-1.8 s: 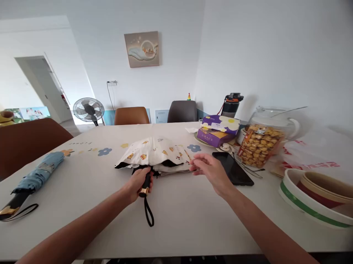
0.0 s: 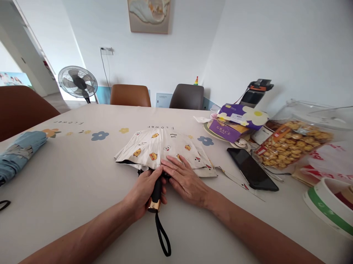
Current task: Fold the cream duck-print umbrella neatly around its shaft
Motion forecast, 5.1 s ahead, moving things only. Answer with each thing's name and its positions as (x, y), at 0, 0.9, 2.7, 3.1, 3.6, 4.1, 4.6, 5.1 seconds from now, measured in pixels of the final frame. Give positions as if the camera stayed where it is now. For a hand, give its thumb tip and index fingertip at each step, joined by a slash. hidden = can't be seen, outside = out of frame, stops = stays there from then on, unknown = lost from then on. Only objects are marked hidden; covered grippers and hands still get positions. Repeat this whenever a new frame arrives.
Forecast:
cream duck-print umbrella: (163, 154) (162, 154) (156, 155) (156, 157) (156, 157) (158, 154) stops
right hand: (171, 178)/(160, 166) (193, 155)/(192, 152) unknown

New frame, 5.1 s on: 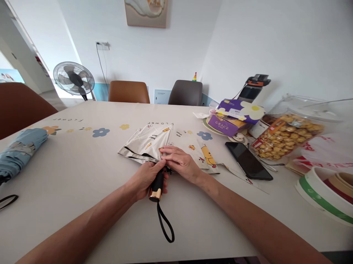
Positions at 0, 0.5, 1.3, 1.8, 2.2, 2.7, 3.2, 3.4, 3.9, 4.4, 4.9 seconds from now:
cream duck-print umbrella: (161, 149) (161, 149) (158, 146) (159, 146) (150, 146) (151, 147) (154, 149) (155, 150) stops
left hand: (167, 159)/(166, 171) (163, 161)/(163, 171) (158, 157)/(162, 161) (159, 159)/(163, 165) (157, 159)/(160, 163) (158, 153)/(161, 166) (160, 157)/(162, 167) stops
right hand: (167, 160)/(160, 160) (169, 156)/(162, 153) (189, 139)/(190, 142) (184, 123)/(182, 124) (126, 125)/(131, 126) (126, 142)/(129, 143) (146, 124)/(145, 127) (140, 141)/(142, 141) (165, 137)/(162, 136) (189, 146)/(192, 153) (187, 123)/(187, 124)

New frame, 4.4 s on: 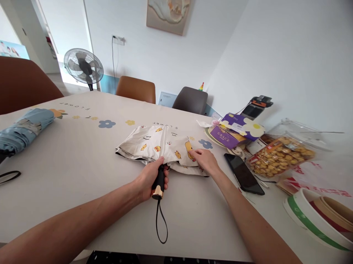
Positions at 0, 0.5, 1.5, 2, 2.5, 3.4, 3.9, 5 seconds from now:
right hand: (191, 151)/(194, 158) (196, 129)/(195, 129) (146, 122)/(145, 123) (165, 124)/(160, 124) unknown

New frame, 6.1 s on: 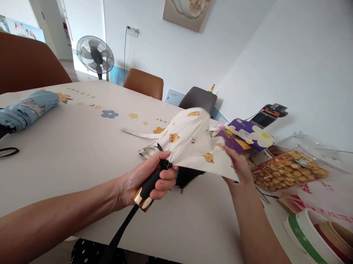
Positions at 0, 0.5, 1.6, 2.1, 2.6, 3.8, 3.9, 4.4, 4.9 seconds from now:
cream duck-print umbrella: (179, 144) (178, 148) (166, 150) (169, 151) (173, 149) (183, 155) (183, 155) (179, 153) (176, 152)
left hand: (170, 154)/(171, 167) (165, 156)/(168, 167) (163, 158)/(165, 173) (162, 157)/(163, 177) (159, 153)/(153, 163) (181, 166)/(181, 179) (185, 168)/(181, 180) (185, 167)/(180, 179) (181, 165)/(179, 176)
right hand: (218, 146)/(215, 143) (216, 124)/(218, 125) (181, 169)/(181, 164) (183, 175)/(179, 175) (181, 176)/(177, 176) (192, 171)/(187, 157) (192, 171)/(187, 158) (195, 168)/(195, 157) (174, 149)/(177, 153)

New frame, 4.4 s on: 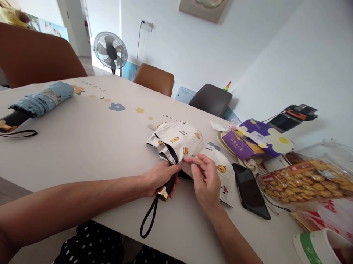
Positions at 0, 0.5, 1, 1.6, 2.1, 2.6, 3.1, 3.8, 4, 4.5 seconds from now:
cream duck-print umbrella: (180, 150) (177, 149) (175, 149) (177, 148) (173, 140) (172, 141) (165, 137) stops
left hand: (184, 164)/(178, 175) (180, 162)/(177, 172) (181, 163)/(176, 174) (177, 158)/(176, 166) (170, 147)/(171, 154) (171, 148)/(171, 155) (170, 148)/(173, 155) (169, 147)/(172, 153) (169, 147)/(172, 154) (171, 148)/(174, 155)
right hand: (194, 166)/(196, 155) (176, 145)/(178, 149) (168, 147)/(169, 151) (198, 136)/(198, 138) (202, 167)/(211, 145) (226, 145)/(223, 145) (165, 101)/(170, 103) (178, 160)/(178, 154) (180, 156)/(178, 154) (176, 151)/(173, 148)

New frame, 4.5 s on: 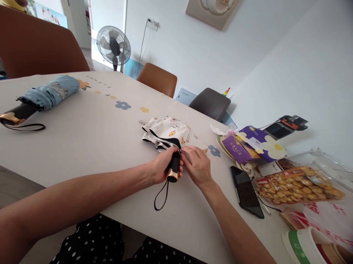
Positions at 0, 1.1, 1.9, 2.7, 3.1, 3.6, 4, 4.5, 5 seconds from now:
cream duck-print umbrella: (174, 139) (180, 147) (178, 152) (180, 142) (179, 143) (192, 142) (195, 144) (192, 146) (179, 142)
left hand: (178, 150)/(181, 157) (184, 160)/(180, 169) (186, 164)/(183, 172) (183, 149)/(184, 157) (181, 146)/(183, 153) (188, 149)/(193, 161) (192, 155)/(190, 168) (187, 156)/(186, 165) (175, 150)/(176, 153)
right hand: (183, 153)/(179, 149) (200, 135)/(194, 134) (180, 120)/(182, 124) (211, 151)/(203, 162) (185, 170)/(178, 170) (205, 142)/(190, 162) (188, 149)/(186, 151) (186, 150)/(182, 151) (220, 149)/(217, 154)

